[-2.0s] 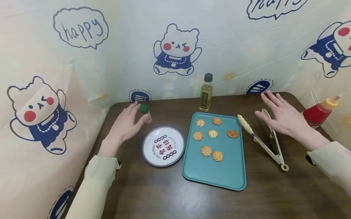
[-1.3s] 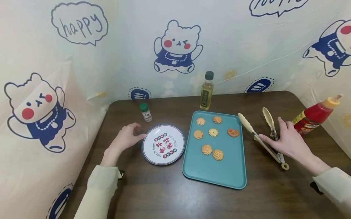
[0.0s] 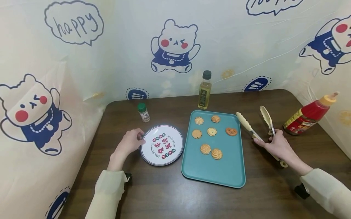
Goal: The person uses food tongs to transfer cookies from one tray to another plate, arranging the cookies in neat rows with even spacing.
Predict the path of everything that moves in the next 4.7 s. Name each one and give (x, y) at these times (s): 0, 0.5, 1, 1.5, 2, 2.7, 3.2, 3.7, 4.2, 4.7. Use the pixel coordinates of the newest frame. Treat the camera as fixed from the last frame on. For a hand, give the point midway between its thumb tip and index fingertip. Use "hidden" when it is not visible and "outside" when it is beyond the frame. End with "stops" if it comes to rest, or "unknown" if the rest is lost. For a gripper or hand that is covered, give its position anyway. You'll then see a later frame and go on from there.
metal tongs with cream tips: (263, 136) (262, 136) (261, 130) (252, 126) (244, 126) (238, 126) (237, 127) (235, 124) (225, 122) (207, 124)
round swirl cookie: (216, 119) (216, 119) (216, 119) (216, 119) (216, 119) (216, 119) (215, 119) (212, 117) (201, 116) (184, 120)
right hand: (260, 138) (261, 135) (259, 129) (250, 126) (241, 127) (235, 127) (234, 128) (232, 125) (222, 123) (204, 124)

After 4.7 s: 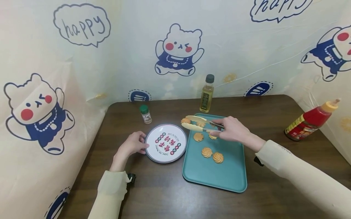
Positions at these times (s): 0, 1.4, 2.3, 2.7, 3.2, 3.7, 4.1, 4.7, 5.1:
metal tongs with cream tips: (209, 127) (182, 133) (183, 133) (192, 129) (212, 123) (237, 124) (253, 132) (258, 139) (258, 138)
round swirl cookie: (186, 122) (162, 131) stops
right hand: (206, 127) (180, 133) (180, 134) (187, 130) (209, 124) (234, 125) (251, 133) (257, 140) (257, 140)

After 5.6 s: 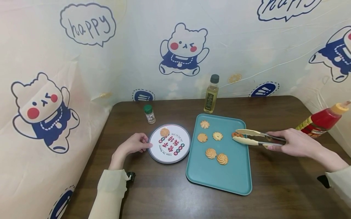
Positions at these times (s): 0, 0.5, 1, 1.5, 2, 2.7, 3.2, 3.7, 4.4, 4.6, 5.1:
metal tongs with cream tips: (264, 140) (264, 140) (261, 137) (248, 132) (230, 129) (210, 129) (199, 130) (197, 131) stops
brown pretzel-shaped cookie: (237, 136) (237, 135) (234, 132) (222, 129) (205, 127) (187, 130) (179, 132) (177, 131) stops
right hand: (263, 141) (263, 142) (259, 138) (246, 134) (228, 130) (206, 131) (196, 131) (192, 132) stops

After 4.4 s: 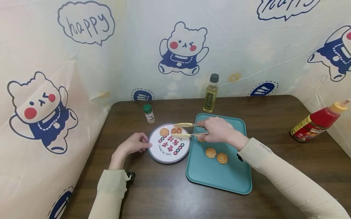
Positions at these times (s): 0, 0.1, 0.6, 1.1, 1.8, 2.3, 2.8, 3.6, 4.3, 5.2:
metal tongs with cream tips: (196, 130) (196, 130) (196, 130) (197, 131) (211, 124) (229, 125) (242, 135) (244, 140) (243, 140) (239, 136)
right hand: (192, 131) (192, 131) (192, 131) (192, 131) (208, 124) (227, 126) (240, 136) (241, 141) (240, 142) (236, 137)

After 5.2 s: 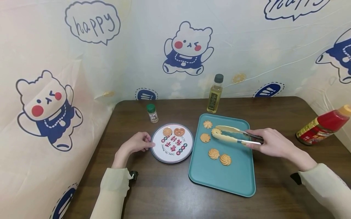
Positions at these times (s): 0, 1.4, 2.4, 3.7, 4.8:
metal tongs with cream tips: (243, 137) (201, 133) (184, 138) (184, 138) (208, 126)
pale yellow cookie with dark specks: (217, 133) (177, 133) (161, 142) stops
right hand: (240, 139) (199, 134) (180, 138) (180, 138) (205, 127)

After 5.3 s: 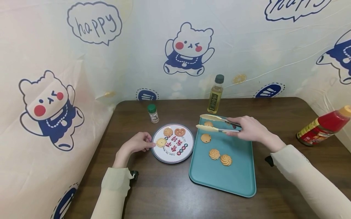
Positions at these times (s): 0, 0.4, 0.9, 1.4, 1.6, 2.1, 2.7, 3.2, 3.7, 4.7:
metal tongs with cream tips: (224, 125) (231, 127) (232, 129) (232, 130) (232, 130) (232, 130) (232, 129) (226, 127) (216, 131) (199, 141)
small flower-shaped cookie: (208, 125) (208, 125) (208, 125) (208, 125) (208, 125) (208, 124) (208, 123) (201, 122) (190, 127) (174, 141)
right hand: (222, 126) (227, 128) (229, 130) (229, 131) (229, 130) (229, 130) (229, 130) (224, 129) (213, 132) (196, 142)

